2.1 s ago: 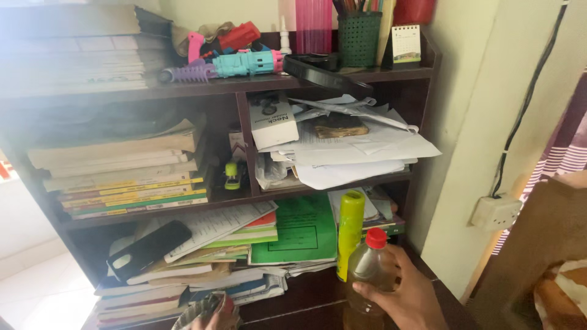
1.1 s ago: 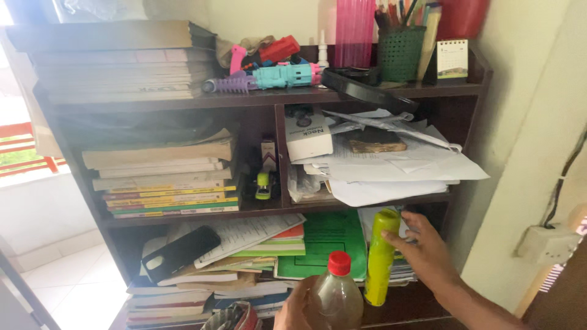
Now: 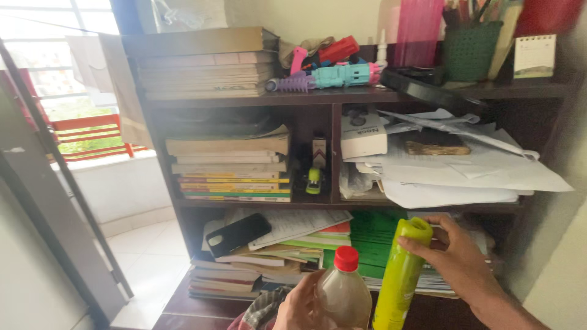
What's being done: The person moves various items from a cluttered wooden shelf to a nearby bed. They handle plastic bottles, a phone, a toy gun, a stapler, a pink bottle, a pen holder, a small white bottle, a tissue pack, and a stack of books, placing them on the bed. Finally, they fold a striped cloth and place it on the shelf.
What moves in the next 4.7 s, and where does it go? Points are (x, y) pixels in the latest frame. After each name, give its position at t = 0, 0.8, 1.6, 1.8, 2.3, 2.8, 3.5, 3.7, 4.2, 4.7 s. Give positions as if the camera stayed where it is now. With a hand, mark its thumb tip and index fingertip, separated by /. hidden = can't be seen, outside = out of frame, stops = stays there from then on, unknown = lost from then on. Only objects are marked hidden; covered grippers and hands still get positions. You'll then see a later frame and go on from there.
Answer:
clear plastic bottle with red cap: (344, 295) outside hidden hidden hidden hidden hidden hidden hidden hidden
yellow-green spray can: (401, 275) outside hidden hidden hidden hidden hidden hidden hidden hidden
left hand: (335, 305)/(328, 271) outside unknown
right hand: (400, 239)/(417, 225) outside/(113, 289) unknown

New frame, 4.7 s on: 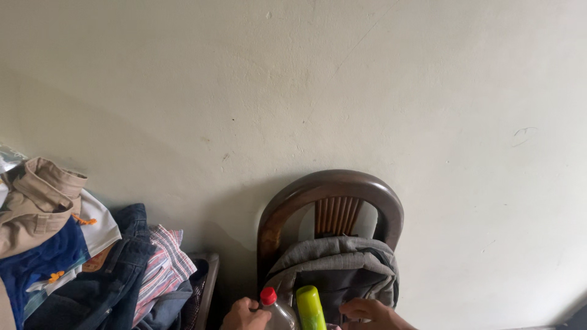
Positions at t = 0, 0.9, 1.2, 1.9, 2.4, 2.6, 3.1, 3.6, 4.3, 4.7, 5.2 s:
left hand: (266, 314)/(251, 305) outside outside unknown
right hand: (349, 321)/(345, 308) outside unknown

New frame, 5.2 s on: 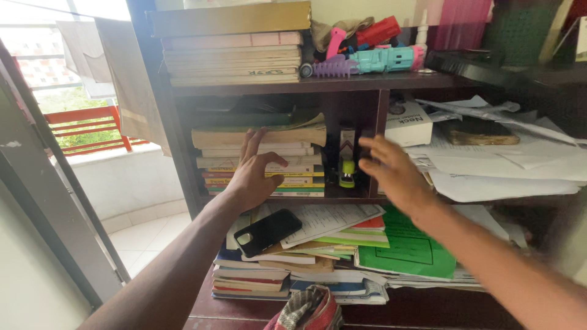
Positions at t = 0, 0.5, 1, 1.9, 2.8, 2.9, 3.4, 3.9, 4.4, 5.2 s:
black phone case: (268, 232) (268, 232) (279, 233) (254, 256) outside outside hidden hidden hidden hidden
left hand: (282, 180)/(286, 166) (282, 189)/(287, 173) (271, 257)/(265, 250) (219, 254)/(222, 234) outside unknown
right hand: (361, 166)/(360, 144) outside/(313, 313) (352, 321)/(353, 319) (295, 250)/(292, 247) outside outside unknown

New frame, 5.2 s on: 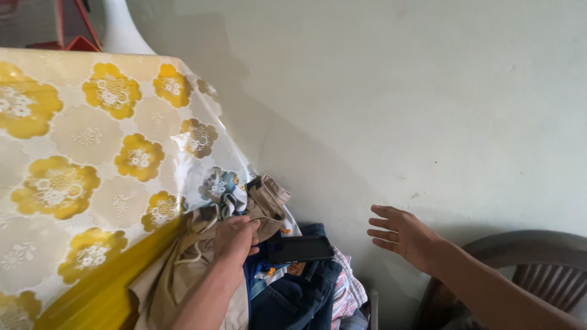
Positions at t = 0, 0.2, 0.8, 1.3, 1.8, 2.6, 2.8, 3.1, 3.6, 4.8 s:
left hand: (257, 224)/(250, 219) (315, 223)/(312, 219) outside unknown
right hand: (380, 207)/(375, 211) (435, 225)/(423, 228) unknown

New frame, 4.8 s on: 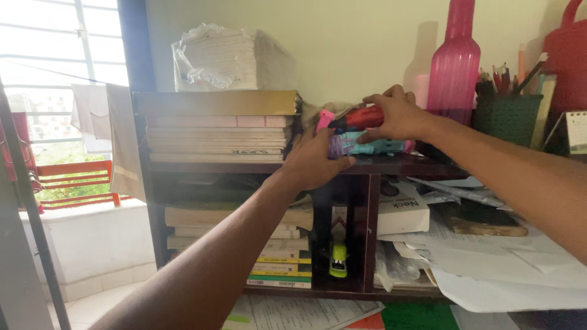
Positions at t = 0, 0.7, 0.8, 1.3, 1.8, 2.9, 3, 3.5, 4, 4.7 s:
bunch of colorful toy guns: (358, 131) (360, 128) (360, 129) (359, 130) (357, 120) (468, 55) (529, 45) hidden hidden hidden
left hand: (353, 164)/(329, 130) (354, 154)/(319, 112) (353, 150)/(341, 122) (357, 162)/(334, 110) (353, 141)/(320, 110) (483, 55)/(421, 30) (557, 48)/(476, 22) unknown
right hand: (362, 146)/(367, 101) (373, 144)/(364, 107) (377, 148)/(364, 109) (386, 157)/(381, 128) (383, 146)/(375, 117) (522, 111)/(506, 53) outside/(573, 47) unknown

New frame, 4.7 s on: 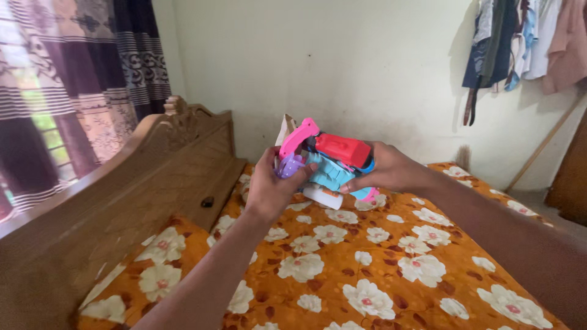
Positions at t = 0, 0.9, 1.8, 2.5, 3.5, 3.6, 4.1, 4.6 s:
bunch of colorful toy guns: (327, 162) (338, 199) (338, 199) hidden hidden hidden hidden hidden
left hand: (312, 168)/(293, 151) (335, 143)/(303, 136) (282, 156)/(259, 158) outside unknown
right hand: (346, 191)/(334, 158) (355, 158)/(361, 126) (311, 155)/(311, 136) (30, 185)/(23, 170) unknown

